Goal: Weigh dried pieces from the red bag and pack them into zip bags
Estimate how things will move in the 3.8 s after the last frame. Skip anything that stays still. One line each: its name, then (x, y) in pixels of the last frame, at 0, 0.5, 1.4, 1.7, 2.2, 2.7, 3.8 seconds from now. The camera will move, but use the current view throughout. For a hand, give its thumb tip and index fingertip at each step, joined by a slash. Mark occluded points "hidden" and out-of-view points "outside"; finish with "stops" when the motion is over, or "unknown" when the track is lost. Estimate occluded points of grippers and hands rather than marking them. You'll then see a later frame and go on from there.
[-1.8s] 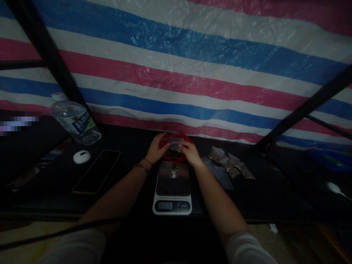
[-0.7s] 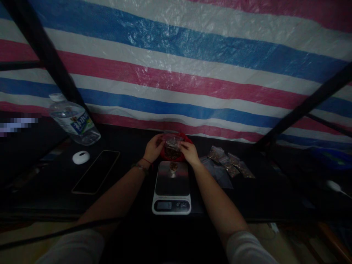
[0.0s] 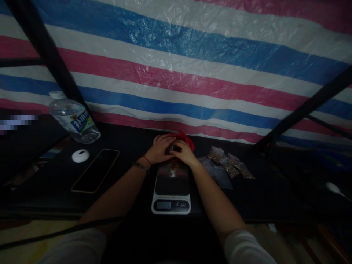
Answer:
small clear zip bag: (172, 147) (160, 142) (160, 143) (160, 142) (160, 142) (160, 142) (163, 145)
small clear scoop cup: hidden hidden (179, 151) (184, 167) (182, 169) (187, 167) (178, 145)
left hand: (174, 156)/(176, 140) (164, 144)/(162, 134) (165, 145)/(162, 137) (165, 145)/(163, 136) (165, 145)/(163, 137) (165, 145)/(163, 137) (168, 151)/(168, 141)

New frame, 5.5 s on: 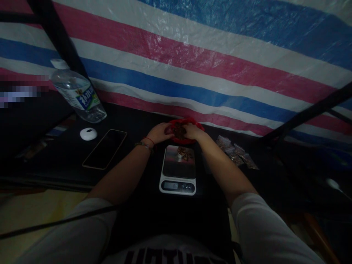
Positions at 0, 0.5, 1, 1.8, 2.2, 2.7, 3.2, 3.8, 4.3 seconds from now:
small clear scoop cup: (183, 131) (182, 129) (189, 135) (189, 159) (195, 157) (197, 157) (193, 160) (185, 128) (185, 150)
right hand: (183, 133)/(181, 128) (182, 130)/(179, 130) (187, 138)/(183, 136) (188, 163)/(184, 155) (192, 159)/(190, 159) (192, 158)/(190, 158) (190, 160)/(188, 160) (183, 126)/(180, 125) (180, 158)/(178, 148)

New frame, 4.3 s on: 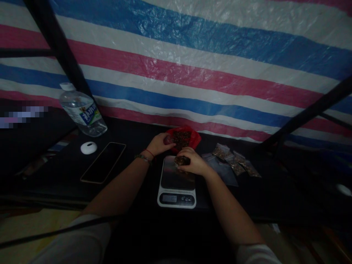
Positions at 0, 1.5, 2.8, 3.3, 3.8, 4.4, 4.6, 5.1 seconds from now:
small clear zip bag: (169, 139) (183, 148) (168, 137) (168, 138) (171, 141) (171, 142) (171, 142) (173, 144)
small clear scoop cup: (183, 161) hidden (198, 152) (198, 152) (198, 152) (198, 152) (198, 152) hidden
portion of brown dried pieces: (182, 166) (182, 166) (182, 166) (185, 168) (183, 168) (181, 169) (181, 169) (182, 141)
left hand: (175, 145)/(172, 136) (184, 153)/(182, 142) (174, 140)/(170, 135) (175, 141)/(170, 135) (178, 148)/(174, 139) (177, 147)/(176, 140) (177, 148)/(176, 140) (179, 150)/(178, 142)
right hand: (178, 169)/(176, 158) (187, 152)/(188, 140) (193, 177)/(193, 176) (187, 178)/(180, 164) (184, 171)/(180, 169) (182, 169)/(180, 169) (181, 170)/(179, 170) (180, 143)/(176, 141)

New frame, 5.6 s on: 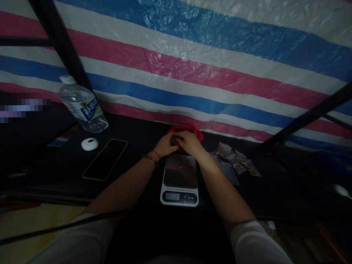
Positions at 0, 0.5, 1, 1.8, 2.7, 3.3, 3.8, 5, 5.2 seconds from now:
left hand: (179, 145)/(179, 138) (180, 144)/(178, 137) (180, 144)/(178, 137) (181, 146)/(180, 139) (181, 146)/(180, 137) (184, 151)/(185, 142) (180, 145)/(180, 136) (181, 150)/(184, 141) (181, 150)/(183, 141)
right hand: (177, 139)/(171, 136) (190, 168)/(185, 158) (191, 170)/(186, 160) (189, 158)/(185, 158) (187, 159)/(185, 157) (185, 144)/(182, 143) (179, 172)/(177, 169) (182, 148)/(179, 146) (180, 144)/(178, 143)

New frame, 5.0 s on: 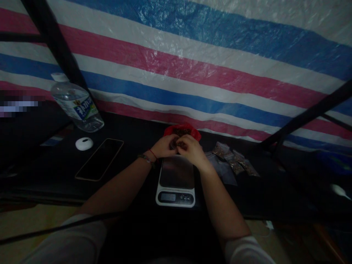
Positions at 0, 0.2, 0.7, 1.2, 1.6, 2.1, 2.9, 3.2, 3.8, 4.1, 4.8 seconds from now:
small clear zip bag: (174, 144) (173, 144) (171, 138) (179, 145) (183, 138) (185, 140) (183, 151) (182, 150) (181, 152) (180, 152) (182, 161)
portion of brown dried pieces: hidden hidden hidden hidden (181, 140) (184, 142) (182, 155) (182, 154) (180, 155) (179, 155) (181, 163)
left hand: (178, 150)/(181, 141) (178, 149)/(180, 141) (176, 143)/(176, 134) (182, 149)/(184, 138) (184, 148)/(181, 128) (183, 147)/(183, 143) (181, 143)/(178, 145) (180, 141)/(178, 141) (182, 143)/(180, 143) (181, 142)/(180, 143) (179, 152)/(177, 149)
right hand: (179, 147)/(176, 146) (177, 144)/(174, 143) (185, 175)/(183, 174) (179, 146)/(178, 144) (193, 140)/(190, 138) (193, 137)/(191, 137) (185, 142)/(184, 142) (186, 141)/(185, 141) (183, 143)/(182, 143) (182, 143)/(181, 143) (186, 159)/(187, 152)

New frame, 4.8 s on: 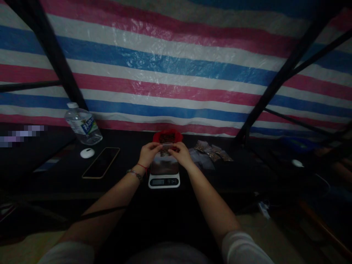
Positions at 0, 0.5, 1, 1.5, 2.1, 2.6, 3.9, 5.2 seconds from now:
red plastic bag of dried pieces: (168, 137) (168, 137) (168, 139) (143, 149) (135, 160) (135, 162) (133, 168) (131, 171)
small clear zip bag: (166, 153) (215, 152) (225, 167) stops
small clear scoop cup: hidden (183, 148) (183, 148) (183, 148) (177, 148) (141, 164) (144, 160) (138, 157)
portion of brown dried pieces: (166, 155) (214, 157) (224, 169) stops
left hand: (163, 145)/(161, 145) (159, 152)/(159, 149) (156, 147)/(160, 146) (131, 164)/(132, 165) (132, 169)/(136, 167) (120, 155)/(123, 156) (120, 158)/(121, 153) (134, 159)/(139, 155)
right hand: (169, 151)/(169, 146) (217, 157)/(216, 153) (227, 166)/(230, 164) (200, 156)/(197, 150) (178, 149)/(174, 146) (141, 169)/(139, 162) (141, 166)/(139, 158) (134, 165)/(134, 158)

